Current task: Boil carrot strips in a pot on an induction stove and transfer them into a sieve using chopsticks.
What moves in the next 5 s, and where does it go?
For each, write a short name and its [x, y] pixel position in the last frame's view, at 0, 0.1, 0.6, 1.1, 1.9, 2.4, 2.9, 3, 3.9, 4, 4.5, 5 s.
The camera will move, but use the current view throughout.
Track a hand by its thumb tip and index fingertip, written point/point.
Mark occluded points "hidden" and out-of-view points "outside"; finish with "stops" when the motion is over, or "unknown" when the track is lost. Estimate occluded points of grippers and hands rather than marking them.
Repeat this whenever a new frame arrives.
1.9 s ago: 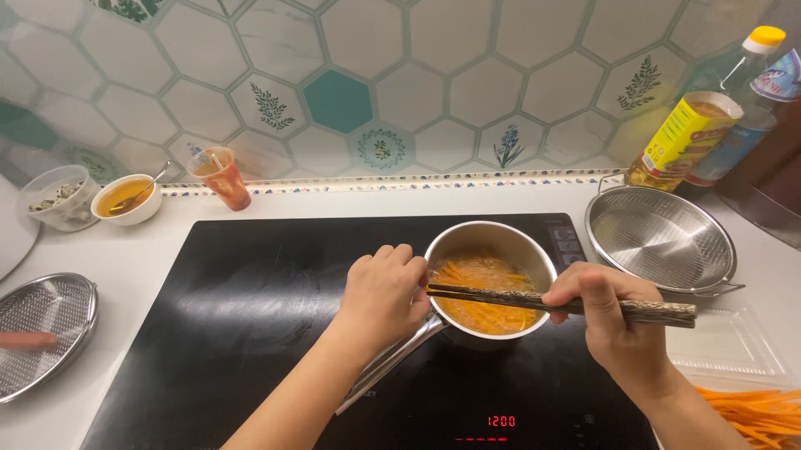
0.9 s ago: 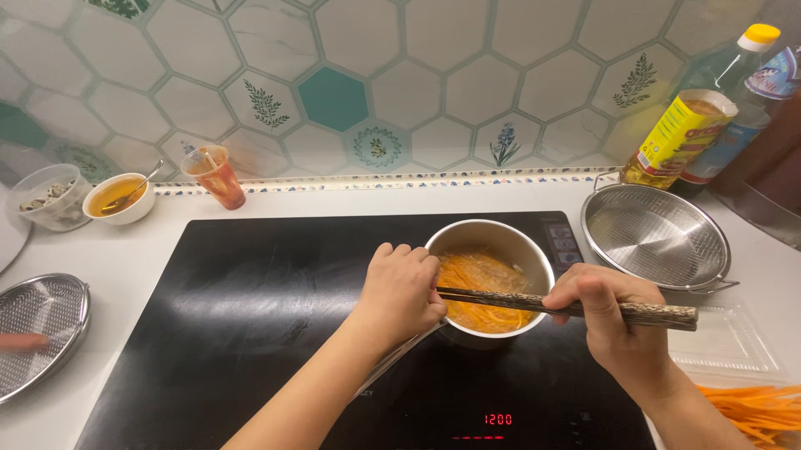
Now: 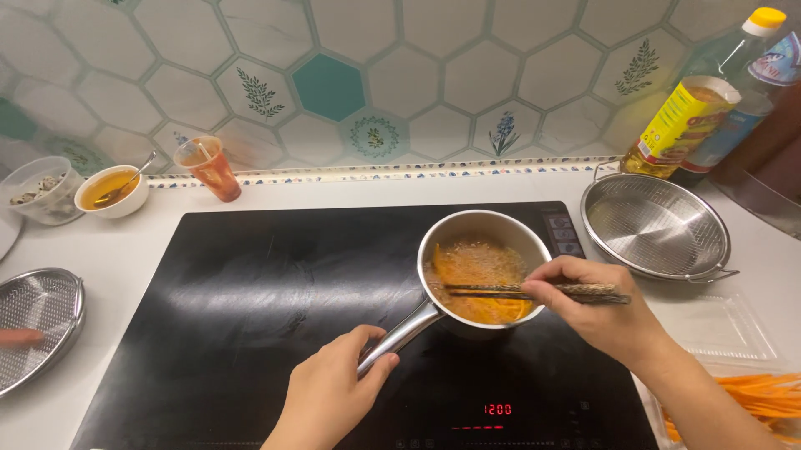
pair of dark chopsticks: [541, 292] [553, 282] [562, 285] [560, 279] [556, 284] [556, 285] [562, 288] [570, 285] [694, 170] [706, 157] outside [713, 196]
round steel sieve with wire handles: [655, 226] [655, 226] [655, 226] [655, 226] [655, 226] [655, 226] [655, 226] [655, 226] [655, 226] [655, 226] [725, 222] [440, 238]
left hand: [395, 359]/[379, 334] [392, 360]/[380, 334] [394, 360]/[383, 335] [395, 359]/[381, 335] [396, 358]/[381, 335] [395, 358]/[381, 334] [395, 359]/[384, 324] [417, 367]/[412, 338] [639, 311]/[620, 273] [631, 269]/[594, 250] [692, 228]/[677, 239] [390, 274]/[374, 277]
right hand: [535, 288]/[534, 279] [542, 283]/[544, 277] [556, 282]/[551, 278] [554, 276]/[546, 273] [549, 283]/[545, 275] [552, 286]/[546, 281] [556, 285]/[549, 279] [567, 275]/[562, 273] outside/[730, 163] outside/[744, 149] outside/[772, 162] [736, 175]/[699, 178]

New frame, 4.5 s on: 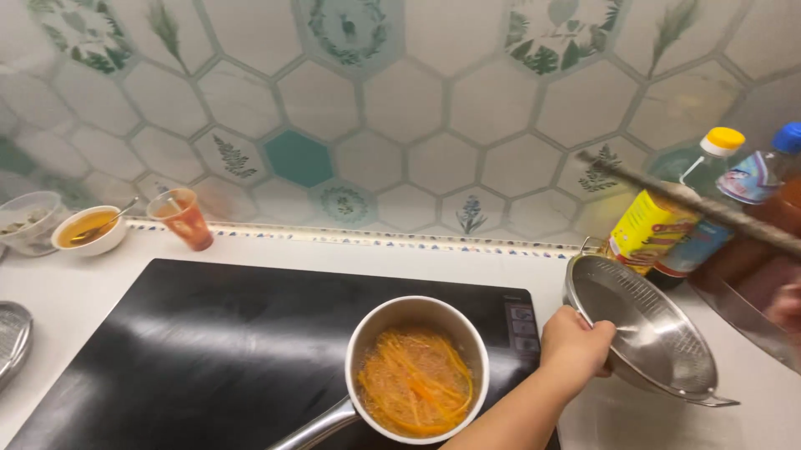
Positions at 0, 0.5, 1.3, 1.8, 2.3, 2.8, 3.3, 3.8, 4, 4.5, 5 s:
pair of dark chopsticks: [701, 206] [605, 304] [483, 336] [550, 331] [451, 304] [545, 306] [477, 347] [515, 342] [536, 336] [397, 310] [537, 326]
round steel sieve with wire handles: [640, 325] [338, 312] [244, 334] [264, 332] [305, 335] [272, 327] [270, 336] [264, 337] [270, 336] [306, 336] [263, 330]
bunch of carrot strips: hidden hidden [386, 347] [439, 323] [329, 310] [235, 344] [234, 352] [229, 354] [234, 351] [265, 353] [229, 350]
bunch of carrot strips: hidden hidden hidden hidden hidden hidden hidden [423, 327] [436, 322] [295, 309] hidden
left hand: [606, 327]/[595, 336] [274, 344]/[267, 343] [175, 381]/[179, 390] [195, 372]/[199, 378] [241, 374]/[241, 378] [202, 371]/[208, 375] [196, 374]/[202, 383] [193, 375]/[197, 385] [199, 372]/[202, 381] [234, 373]/[238, 375] [196, 378]/[203, 381]
right hand: [725, 266]/[669, 275] [621, 287]/[597, 283] [527, 293]/[494, 328] [618, 293]/[566, 326] [520, 254]/[479, 291] [553, 271]/[525, 291] [478, 325]/[474, 340] [575, 312]/[539, 337] [599, 307]/[557, 330] [439, 278]/[408, 305] [538, 300]/[523, 304]

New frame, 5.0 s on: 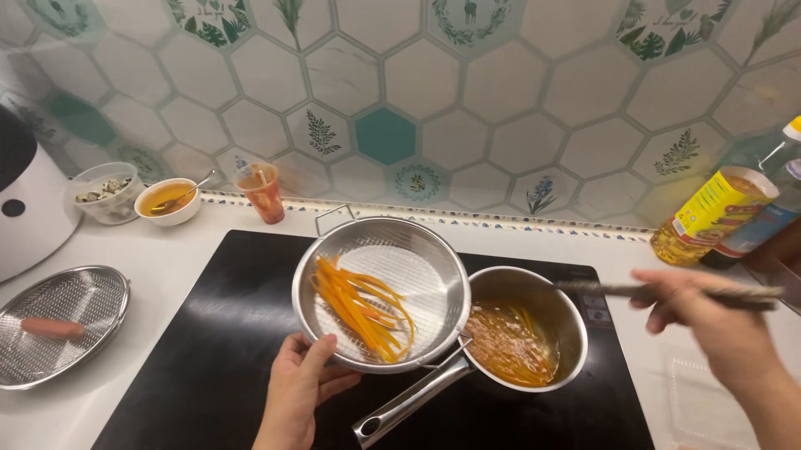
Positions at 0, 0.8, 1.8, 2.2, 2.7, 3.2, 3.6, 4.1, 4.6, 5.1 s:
pair of dark chopsticks: [670, 294] [586, 322] [661, 282] [666, 280] [571, 237] [617, 229] [590, 313] [572, 327] [617, 322] [666, 280]
round steel sieve with wire handles: [380, 294] [380, 300] [387, 295] [389, 296] [425, 301] [404, 300] [373, 296] [377, 303] [381, 302] [401, 302]
bunch of carrot strips: hidden [492, 332] [533, 272] [536, 272] [446, 263] hidden hidden hidden hidden hidden
bunch of carrot strips: hidden hidden hidden hidden hidden hidden hidden [491, 342] [514, 314] [545, 264]
left hand: [329, 336]/[328, 340] [326, 335]/[323, 344] [334, 328]/[330, 336] [335, 329]/[331, 336] [366, 331]/[360, 336] [347, 336]/[343, 340] [318, 331]/[316, 339] [323, 337]/[320, 346] [325, 334]/[323, 343] [346, 334]/[341, 340]
right hand: [675, 268]/[648, 274] [620, 290]/[594, 312] [739, 256]/[692, 275] [745, 252]/[695, 274] [631, 186]/[601, 221] [659, 199]/[622, 221] [615, 293]/[593, 299] [592, 296]/[573, 320] [680, 296]/[644, 316] [757, 260]/[713, 282]

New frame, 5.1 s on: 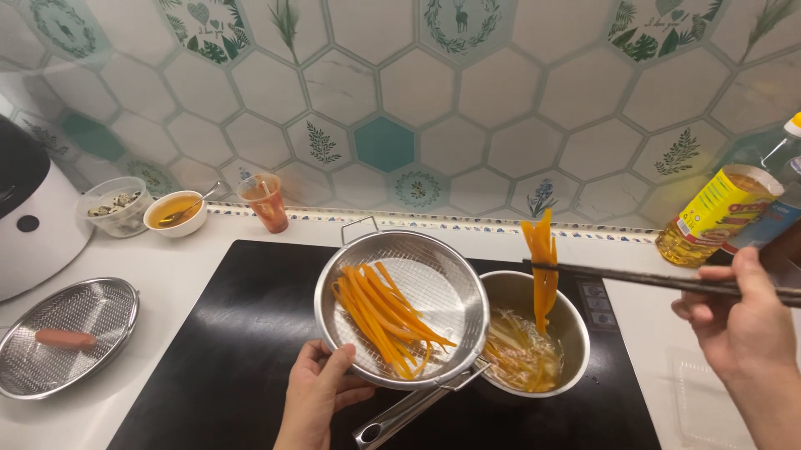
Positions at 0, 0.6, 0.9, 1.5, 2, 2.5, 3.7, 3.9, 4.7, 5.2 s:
pair of dark chopsticks: [663, 281] [581, 256] [657, 282] [553, 340] [583, 332] [646, 298] [604, 308] [644, 302] [562, 330] [583, 323]
round steel sieve with wire handles: [400, 309] [435, 316] [393, 305] [380, 303] [380, 303] [388, 302] [384, 300] [382, 302] stops
bunch of carrot strips: hidden hidden hidden hidden [493, 344] [531, 294] hidden hidden hidden hidden
left hand: [347, 342]/[342, 348] [376, 346]/[371, 350] [338, 342]/[337, 346] [327, 338]/[324, 347] [327, 338]/[323, 347] [335, 337]/[330, 344] [327, 336]/[328, 341] [322, 338]/[323, 343] stops
right hand: [752, 258]/[710, 282] [621, 226]/[589, 245] [687, 255]/[656, 269] [553, 331]/[545, 329] [627, 294]/[593, 323] [722, 267]/[671, 291] [624, 291]/[604, 291] [669, 282]/[634, 292] [562, 320]/[550, 324] [627, 290]/[595, 317]

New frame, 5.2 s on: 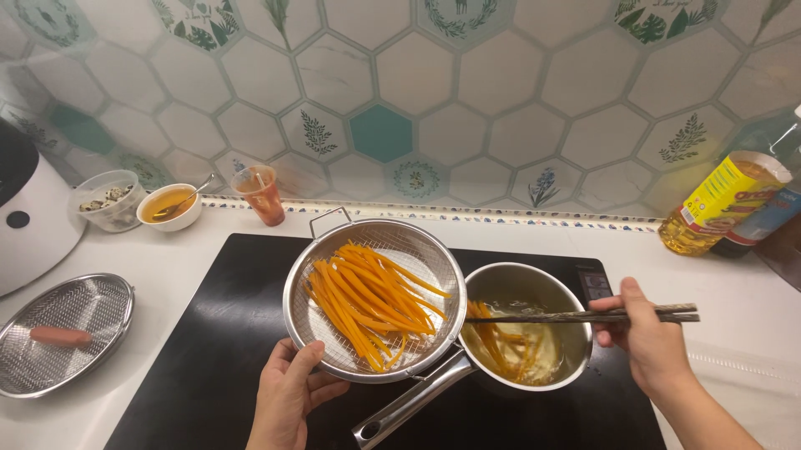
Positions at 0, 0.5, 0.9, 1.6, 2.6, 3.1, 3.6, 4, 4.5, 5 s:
pair of dark chopsticks: [583, 316] [657, 266] [509, 263] [593, 313] [589, 336] [659, 303] [535, 276] [698, 263] [598, 317] [568, 346]
round steel sieve with wire handles: [374, 300] [394, 299] [433, 308] [385, 302] [380, 303] [390, 300] [434, 312] [392, 303] [383, 302] [385, 302]
bunch of carrot strips: [487, 329] [540, 264] hidden hidden hidden hidden hidden hidden hidden hidden
bunch of carrot strips: hidden hidden hidden hidden [494, 354] [530, 295] [403, 301] hidden hidden hidden
left hand: [317, 338]/[317, 343] [334, 334]/[331, 338] [366, 342]/[360, 341] [326, 336]/[324, 341] [322, 337]/[320, 344] [331, 337]/[329, 341] [371, 343]/[364, 345] [336, 344]/[332, 343] [324, 336]/[320, 344] [327, 336]/[323, 343]
right hand: [628, 282]/[595, 310] [760, 248]/[708, 270] [537, 238]/[515, 251] [615, 279]/[590, 297] [633, 295]/[600, 326] [733, 271]/[688, 295] [583, 229]/[551, 266] [723, 226]/[680, 259] [618, 281]/[601, 307] [567, 343]/[557, 339]

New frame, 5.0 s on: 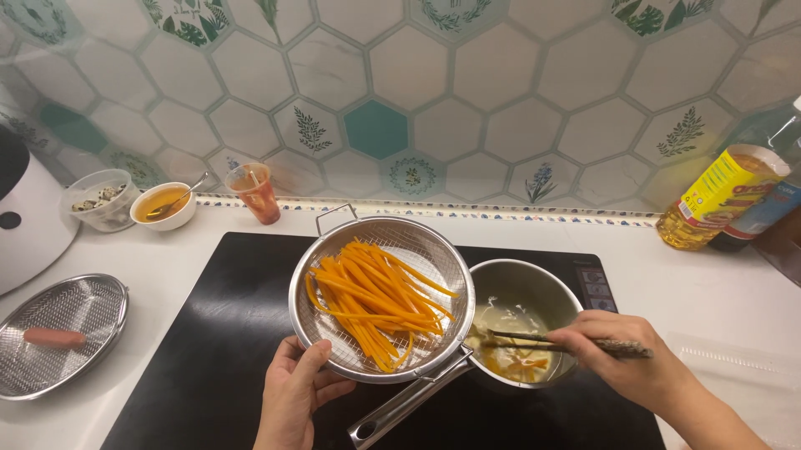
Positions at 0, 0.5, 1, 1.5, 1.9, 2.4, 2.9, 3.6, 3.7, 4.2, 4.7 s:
pair of dark chopsticks: [566, 342] [596, 323] [621, 235] [627, 220] [601, 306] [598, 337] [579, 319] [650, 292] [645, 272] [624, 273] [597, 333]
round steel sieve with wire handles: [382, 299] [380, 297] [410, 300] [401, 304] [389, 297] [386, 297] [386, 298] [385, 300] [392, 297] [416, 302] [383, 295]
thin carrot strip: hidden [489, 340] [494, 237] hidden hidden hidden hidden hidden hidden hidden hidden
bunch of carrot strips: hidden hidden hidden hidden hidden hidden hidden [521, 286] [523, 259] hidden hidden
left hand: [324, 334]/[320, 340] [323, 331]/[321, 337] [350, 337]/[343, 337] [339, 340]/[337, 338] [330, 329]/[326, 333] [325, 331]/[322, 335] [325, 331]/[323, 334] [326, 333]/[321, 336] [333, 336]/[328, 334] [355, 337]/[351, 337] [324, 330]/[320, 335]
right hand: [565, 339]/[554, 335] [650, 284]/[610, 313] [760, 192]/[701, 228] [700, 177]/[644, 207] [590, 284]/[591, 302] [586, 324]/[575, 327] [599, 302]/[580, 313] [746, 260]/[688, 290] [771, 265]/[708, 282] [684, 233]/[635, 262] [598, 352]/[574, 330]

